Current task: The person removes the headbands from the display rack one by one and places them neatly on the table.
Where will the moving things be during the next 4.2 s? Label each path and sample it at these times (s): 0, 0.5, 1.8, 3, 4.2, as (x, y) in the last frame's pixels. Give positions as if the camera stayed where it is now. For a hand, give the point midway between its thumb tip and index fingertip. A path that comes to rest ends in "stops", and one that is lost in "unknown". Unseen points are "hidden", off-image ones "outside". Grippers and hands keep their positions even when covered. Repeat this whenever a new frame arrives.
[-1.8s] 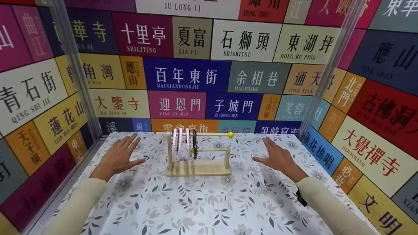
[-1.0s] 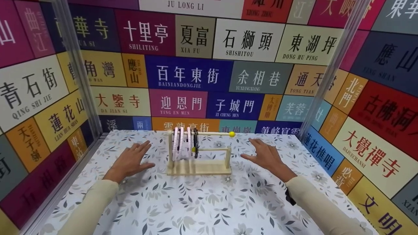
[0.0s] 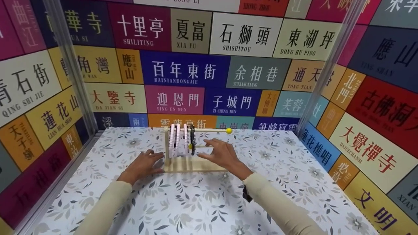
black headband: (193, 140) (193, 140) (193, 138) (208, 133) (240, 131)
right hand: (205, 145) (196, 147) (201, 144) (218, 136) (252, 133)

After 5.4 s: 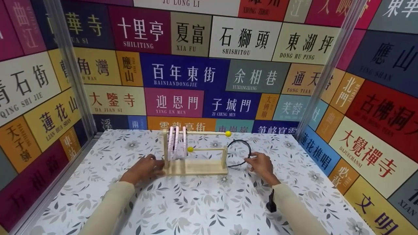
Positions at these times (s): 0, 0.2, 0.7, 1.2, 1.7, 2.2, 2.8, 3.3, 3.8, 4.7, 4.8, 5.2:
black headband: (239, 153) (241, 154) (242, 158) (239, 160) stops
right hand: (251, 153) (253, 155) (255, 159) (255, 158) (252, 154) (241, 149) (221, 148) (204, 150) (194, 151) (187, 149) stops

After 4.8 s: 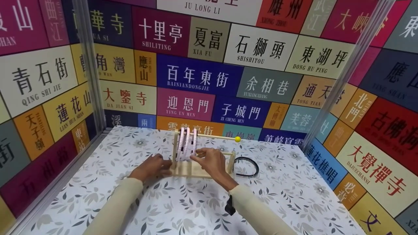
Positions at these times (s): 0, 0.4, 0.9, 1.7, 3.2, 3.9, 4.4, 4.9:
pale pink headband: (195, 144) (194, 143) (196, 142) (200, 141) (219, 143) (238, 139) (257, 141) (265, 154)
right hand: (197, 151) (198, 150) (201, 149) (209, 148) (230, 150) (250, 146) (269, 147) (279, 157)

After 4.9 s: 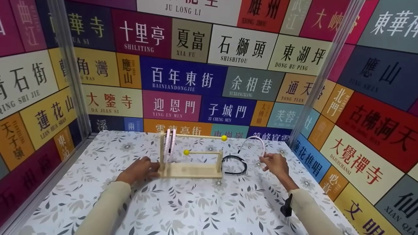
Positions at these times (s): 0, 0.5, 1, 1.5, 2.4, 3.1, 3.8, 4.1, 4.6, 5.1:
pale pink headband: (251, 151) (254, 160) (253, 165) (251, 169) stops
right hand: (265, 154) (268, 162) (269, 166) (269, 168) (251, 160) (218, 155) (192, 154) (184, 154) (175, 153) (174, 152)

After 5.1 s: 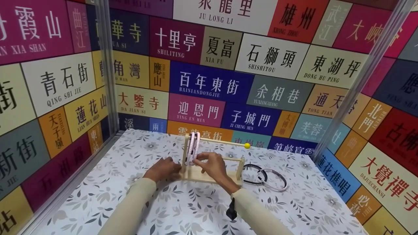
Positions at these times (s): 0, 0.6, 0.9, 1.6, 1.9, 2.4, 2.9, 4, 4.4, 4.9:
pale pink headband: (197, 148) (201, 147) (202, 146) (212, 142) (220, 139) (238, 138) (251, 139) (262, 156) (260, 167) (257, 174)
right hand: (198, 156) (202, 155) (206, 154) (220, 150) (228, 148) (246, 147) (258, 148) (271, 164) (269, 176) (268, 180)

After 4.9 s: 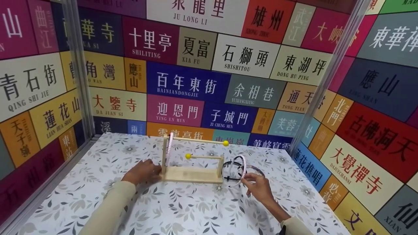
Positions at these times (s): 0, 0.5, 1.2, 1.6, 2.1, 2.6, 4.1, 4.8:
pale pink headband: (236, 170) (237, 172) (239, 174) (238, 177) stops
right hand: (246, 175) (250, 175) (255, 176) (255, 179) (254, 176) (245, 170) (198, 156) (177, 156)

